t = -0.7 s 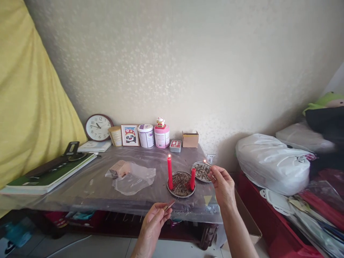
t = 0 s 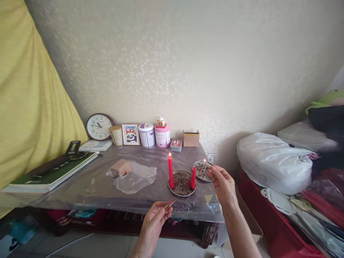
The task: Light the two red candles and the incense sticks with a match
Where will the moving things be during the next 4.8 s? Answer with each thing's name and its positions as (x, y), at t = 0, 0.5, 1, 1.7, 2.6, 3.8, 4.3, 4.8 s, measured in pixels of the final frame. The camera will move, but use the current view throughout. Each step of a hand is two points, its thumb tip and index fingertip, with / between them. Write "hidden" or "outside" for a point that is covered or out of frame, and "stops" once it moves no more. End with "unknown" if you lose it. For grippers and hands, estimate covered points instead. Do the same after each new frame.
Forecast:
wooden match: (208, 163) (208, 163) (206, 165) (202, 168) (199, 168) (199, 169) (200, 168) (226, 164)
right hand: (212, 168)/(213, 168) (213, 167)/(212, 170) (210, 168)/(209, 171) (206, 169)/(205, 173) (203, 169)/(203, 172) (203, 170)/(202, 171) (204, 169)/(203, 170) (227, 166)/(224, 170)

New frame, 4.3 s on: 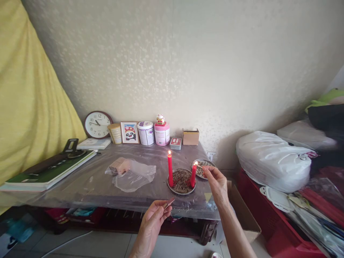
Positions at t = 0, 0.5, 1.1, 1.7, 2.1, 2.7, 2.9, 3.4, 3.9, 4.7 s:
wooden match: (200, 166) (227, 162) (231, 165) (217, 168) (216, 166) (215, 165) (214, 165) (213, 166) hidden hidden
small brown match striker pad: (169, 204) (168, 205) (169, 204) (172, 204) (174, 205) (175, 204) (175, 204) (176, 204) (176, 206) (177, 218)
left hand: (162, 206)/(167, 203) (161, 206)/(167, 203) (162, 206)/(168, 203) (165, 206)/(170, 204) (168, 206)/(173, 204) (168, 206)/(173, 204) (168, 206)/(173, 204) (168, 206)/(173, 205) (169, 208)/(174, 207) (175, 222)/(175, 216)
right hand: (204, 168)/(203, 169) (228, 164)/(224, 168) (234, 168)/(230, 170) (222, 168)/(222, 170) unknown

